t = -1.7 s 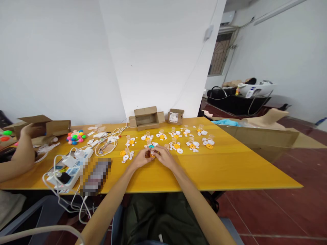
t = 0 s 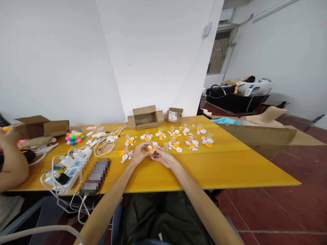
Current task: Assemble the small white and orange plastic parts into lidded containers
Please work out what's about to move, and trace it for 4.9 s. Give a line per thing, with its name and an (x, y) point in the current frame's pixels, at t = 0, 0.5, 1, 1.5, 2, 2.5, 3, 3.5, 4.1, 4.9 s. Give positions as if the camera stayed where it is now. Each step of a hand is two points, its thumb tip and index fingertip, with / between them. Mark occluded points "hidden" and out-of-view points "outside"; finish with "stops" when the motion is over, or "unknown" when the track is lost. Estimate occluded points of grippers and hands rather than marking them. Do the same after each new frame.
right hand: (150, 146)/(152, 150) (150, 146)/(151, 149) (151, 146)/(151, 148) (151, 148)/(153, 148) (151, 149)/(153, 148) (151, 147)/(152, 148) (151, 146)/(153, 147) (151, 147)/(153, 147) (151, 147)/(153, 148) (161, 145)/(159, 143)

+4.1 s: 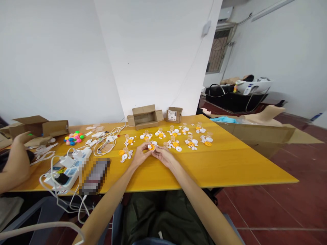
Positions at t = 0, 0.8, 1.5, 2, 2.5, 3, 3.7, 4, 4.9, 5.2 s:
right hand: (151, 147)/(152, 147) (161, 144)/(158, 142) (153, 149)/(150, 146) stops

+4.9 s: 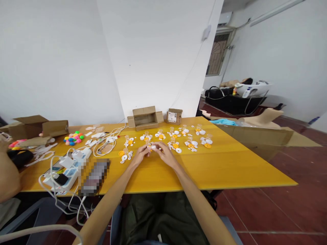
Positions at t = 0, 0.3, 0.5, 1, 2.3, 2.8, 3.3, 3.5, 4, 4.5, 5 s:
left hand: (152, 147)/(153, 150) (153, 148)/(154, 150) (153, 148)/(154, 150) (151, 146)/(151, 151) (152, 147)/(152, 151) (153, 149)/(153, 151) (155, 153)/(155, 148) (155, 153)/(155, 148) (152, 147)/(153, 148) (152, 147)/(153, 150) (153, 150)/(154, 147)
right hand: (153, 148)/(150, 147) (152, 149)/(151, 147) (153, 148)/(151, 147) (153, 150)/(150, 148) (152, 150)/(150, 149) (153, 148)/(152, 152) (154, 146)/(157, 156) (154, 146)/(157, 157) (152, 148)/(153, 149) (153, 148)/(153, 148) (154, 147)/(155, 153)

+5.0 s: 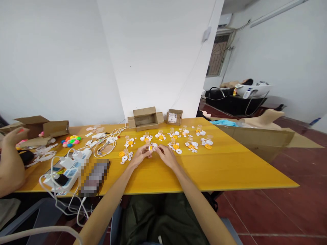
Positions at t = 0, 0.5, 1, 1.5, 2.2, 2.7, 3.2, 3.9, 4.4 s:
left hand: (154, 151)/(155, 147) (154, 152)/(155, 147) (154, 151)/(155, 149) (156, 155)/(156, 149) (156, 155)/(155, 149) (155, 152)/(154, 150) (156, 155)/(154, 150) (156, 155)/(154, 150) (157, 158)/(155, 152)

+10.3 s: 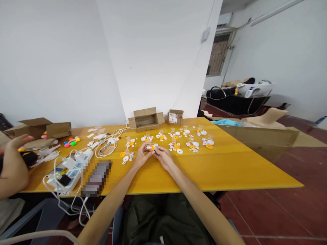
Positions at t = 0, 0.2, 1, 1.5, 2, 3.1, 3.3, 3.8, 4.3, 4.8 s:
small clear container with orange and white lid parts: (151, 148) (151, 148) (151, 148) (151, 148) (151, 148) (188, 152) (217, 152) (232, 152) stops
left hand: (156, 152)/(151, 146) (155, 152)/(151, 147) (155, 151)/(152, 147) (156, 152)/(152, 144) (155, 151)/(151, 147) (155, 155)/(155, 148) (154, 153)/(154, 148) (148, 147)/(149, 145) stops
right hand: (153, 148)/(154, 149) (153, 148)/(154, 149) (154, 149)/(154, 149) (154, 148)/(154, 149) (153, 149)/(154, 150) (185, 151)/(187, 152) (211, 149)/(215, 151) (225, 151)/(228, 151) (205, 157)/(208, 144) (156, 153)/(153, 140)

